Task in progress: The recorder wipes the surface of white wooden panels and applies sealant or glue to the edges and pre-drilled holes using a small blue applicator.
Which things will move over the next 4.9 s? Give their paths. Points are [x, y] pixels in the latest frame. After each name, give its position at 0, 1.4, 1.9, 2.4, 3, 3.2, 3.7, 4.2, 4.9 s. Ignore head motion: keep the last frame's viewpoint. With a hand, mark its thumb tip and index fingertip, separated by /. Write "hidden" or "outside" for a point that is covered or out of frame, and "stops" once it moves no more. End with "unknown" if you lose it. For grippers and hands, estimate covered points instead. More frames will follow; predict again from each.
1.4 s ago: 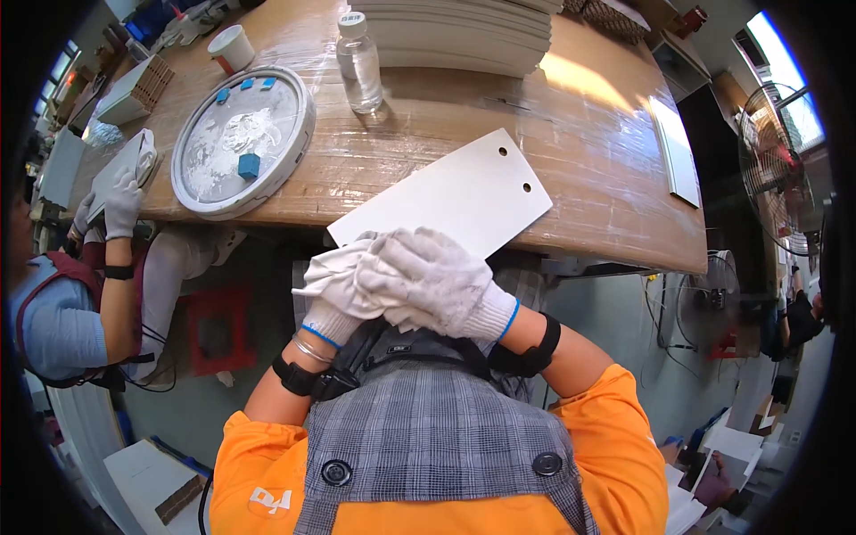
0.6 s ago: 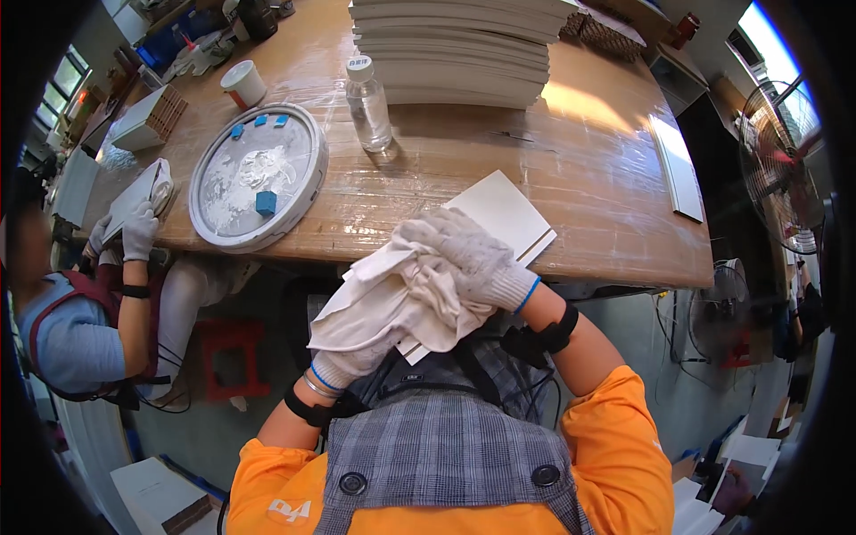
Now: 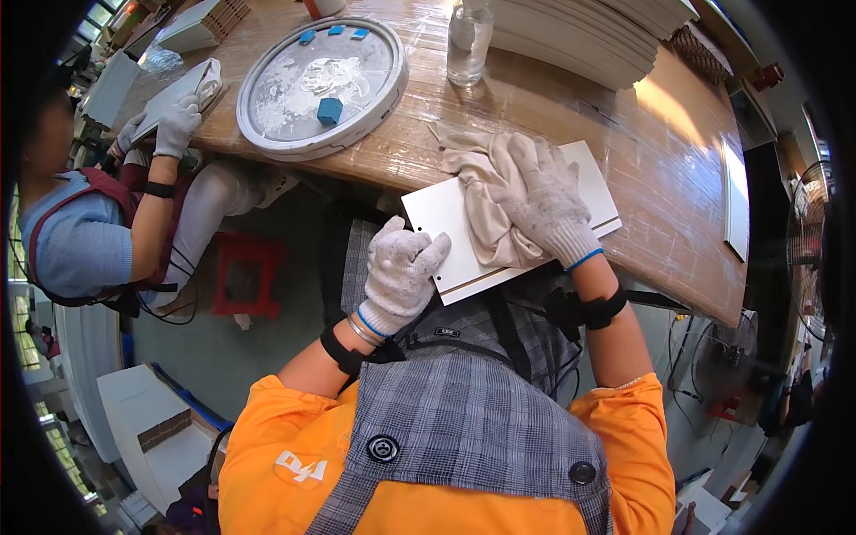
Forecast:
white wooden panel with drilled holes: [502, 221] [433, 210] [463, 213] [433, 235] [438, 226] [438, 224] [443, 245] stops
white wiping cloth: [492, 194] [663, 204] stops
small blue applicator block: [329, 111] [329, 111] [344, 106] [370, 115] [486, 130] [512, 124] [497, 127] [503, 135] [501, 137]
left hand: [429, 268]/[449, 244] [347, 225]/[363, 225] [376, 253]/[396, 253] [370, 252]/[386, 244] [364, 254]/[380, 242] [363, 251]/[377, 240] [371, 269]/[368, 260] [361, 257]/[376, 260] [358, 256]/[374, 259]
right hand: [493, 193]/[514, 143] [547, 173]/[550, 159] [328, 121]/[369, 97] [393, 119]/[388, 100] [519, 142]/[494, 110] [547, 125]/[521, 107] [520, 138]/[498, 108] [533, 143]/[502, 119] [526, 153]/[495, 122]

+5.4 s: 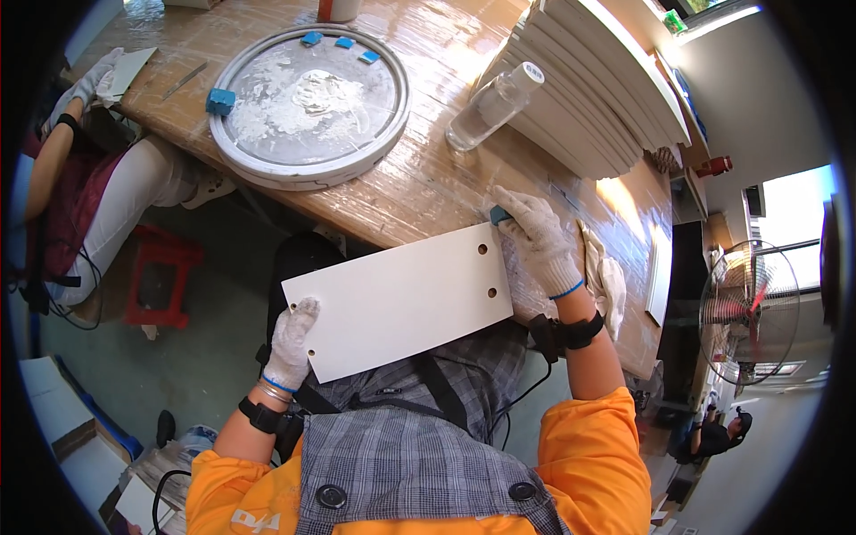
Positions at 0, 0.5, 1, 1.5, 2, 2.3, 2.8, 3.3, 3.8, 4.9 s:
white wooden panel with drilled holes: [400, 301] [399, 301] [398, 295] [379, 261] [377, 258] [378, 260] [378, 259] [377, 257] hidden [377, 257]
small blue applicator block: [499, 214] [492, 217] [522, 210] [519, 251] [512, 247] [520, 245] [502, 251] [521, 242] [506, 248] [512, 242]
left hand: [307, 307]/[321, 310] [311, 315]/[312, 308] [307, 301]/[325, 302] [292, 298]/[308, 285] stops
right hand: [507, 228]/[495, 197] [505, 227]/[492, 193] [522, 224]/[520, 191] [514, 259]/[532, 229] [502, 258]/[522, 230] [511, 254]/[532, 227] [493, 259]/[509, 228] [512, 249]/[531, 219] [495, 258]/[511, 228] [504, 249]/[520, 220]

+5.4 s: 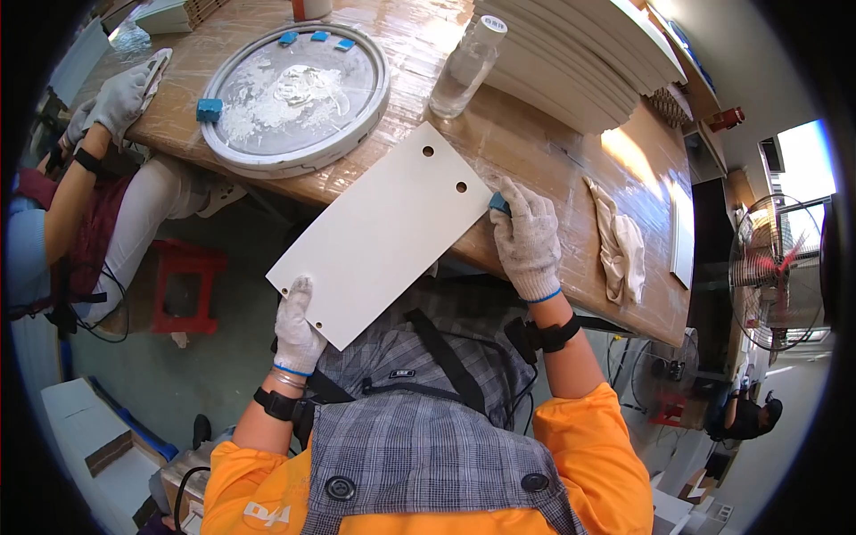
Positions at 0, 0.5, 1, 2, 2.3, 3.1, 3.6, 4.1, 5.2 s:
white wooden panel with drilled holes: [380, 234] [378, 237] [380, 235] [447, 309] [434, 304] [423, 285] [424, 279] stops
small blue applicator block: [499, 203] [502, 202] [525, 216] [632, 246] [602, 259] [574, 268] [567, 282] [544, 296] [548, 287]
left hand: [302, 281]/[315, 266] [302, 283]/[313, 265] [307, 281]/[320, 262] [377, 364]/[397, 342] [364, 358]/[391, 343] [342, 328]/[317, 287] [326, 314]/[343, 298] [348, 314]/[347, 298] [347, 312]/[346, 292]
right hand: [499, 214]/[507, 179] [501, 213]/[508, 177] [523, 223]/[534, 191] [641, 253]/[638, 226] [616, 272]/[611, 249] [589, 275]/[580, 261] [585, 282]/[571, 263] [557, 301]/[553, 276] [552, 293]/[557, 265]

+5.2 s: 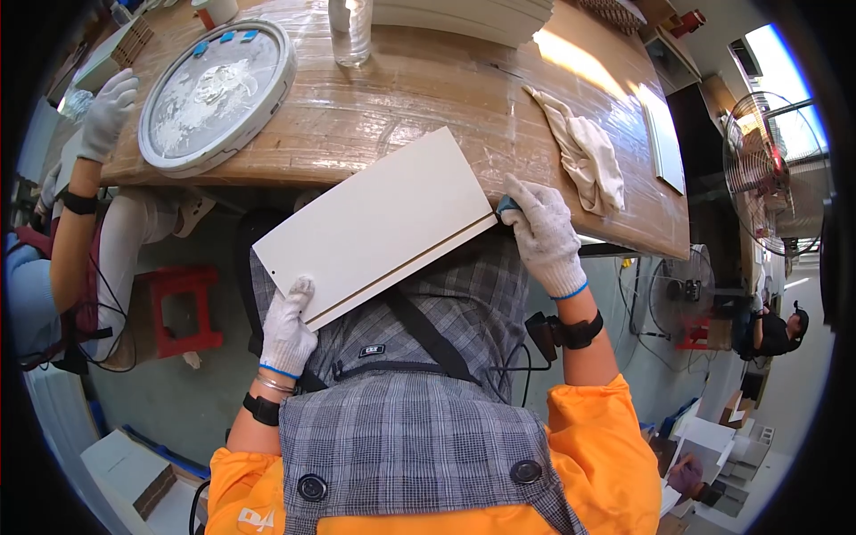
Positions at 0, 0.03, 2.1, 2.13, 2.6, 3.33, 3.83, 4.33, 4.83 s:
white wooden panel with drilled holes: [376, 227] [376, 227] [384, 226] [380, 227] [369, 235] [355, 247] [344, 245] [357, 239] [355, 243]
small blue applicator block: [507, 209] [508, 208] [529, 225] [524, 223] [524, 205] [259, 236] [261, 236] [253, 138] [227, 113]
left hand: [304, 282]/[304, 264] [304, 282]/[304, 264] [314, 279]/[314, 260] [314, 277]/[315, 260] [309, 280]/[315, 261] [321, 289]/[330, 253] [322, 290]/[332, 255] [331, 287]/[336, 254] [322, 287]/[334, 256]
right hand: [516, 216]/[509, 181] [516, 216]/[510, 181] [525, 232]/[530, 204] [524, 232]/[529, 203] [526, 212]/[533, 179] [285, 232]/[244, 218] [285, 230]/[244, 228] [260, 146]/[232, 127] [244, 169]/[231, 111]

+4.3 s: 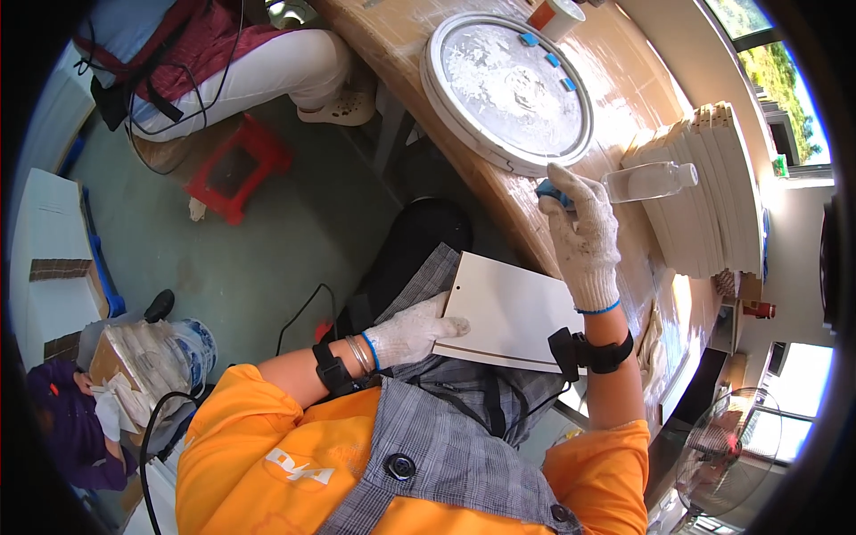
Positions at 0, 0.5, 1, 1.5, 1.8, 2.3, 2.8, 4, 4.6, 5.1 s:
white wooden panel with drilled holes: [515, 314] [514, 315] [553, 335] [658, 401] [689, 401] [683, 384] [679, 385] [687, 385] stops
small blue applicator block: [552, 195] [536, 138] stops
white wooden panel with drilled holes: hidden hidden [738, 175] [738, 175] [738, 175] [738, 175] [738, 175] [738, 175] [745, 217] [588, 329]
left hand: [466, 327]/[476, 301] [463, 323]/[475, 301] [479, 309]/[490, 282] [617, 310]/[617, 285] [594, 310]/[604, 289] [593, 311]/[601, 293] [593, 312]/[600, 294] [598, 319]/[602, 298] [602, 320]/[608, 299] [560, 293]/[564, 286]
right hand: [547, 203]/[553, 172] [503, 188]/[537, 138] [607, 374]/[615, 359] [630, 450]/[630, 432] [668, 419]/[668, 413] [666, 403]/[667, 400] [662, 404]/[657, 400] [736, 245]/[770, 237] [735, 296]/[756, 273] [605, 367]/[626, 340]

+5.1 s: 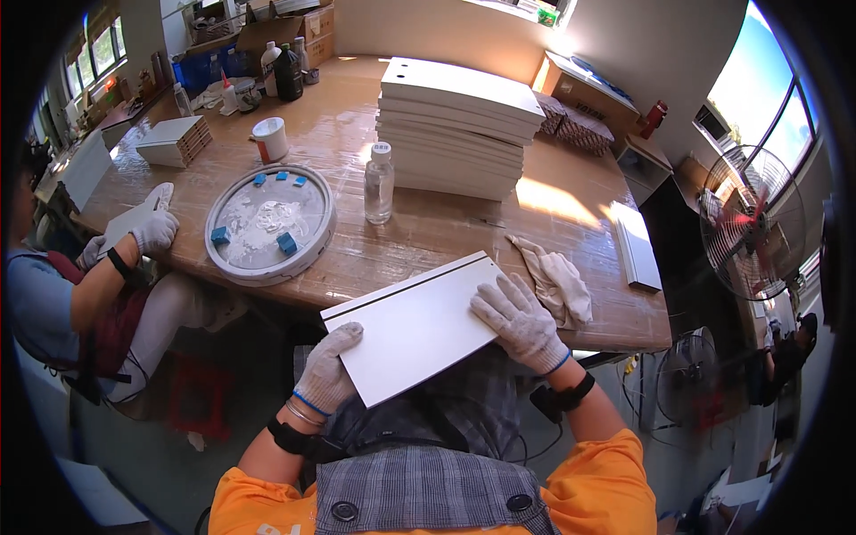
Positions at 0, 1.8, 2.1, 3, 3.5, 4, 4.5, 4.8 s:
white wiping cloth: [555, 281] [500, 266] [318, 323] [367, 333] [492, 268] [320, 313] [491, 269] [515, 273]
white wooden panel with drilled holes: [417, 325] [396, 323] [470, 257] [424, 321] [416, 332] [419, 318] [410, 332] [402, 312]
left hand: [355, 326]/[378, 315] [336, 330]/[345, 319] [375, 356]/[378, 332] [361, 374]/[378, 363] [366, 381]/[355, 346] [299, 337]/[363, 340] [354, 351]/[360, 340] [334, 355]/[342, 338]
right hand: [498, 328]/[480, 297] [517, 283]/[513, 253] [385, 351]/[362, 288] [411, 343]/[385, 312] [512, 264]/[501, 236] [370, 366]/[332, 344] [512, 291]/[505, 266] [526, 274]/[539, 240]

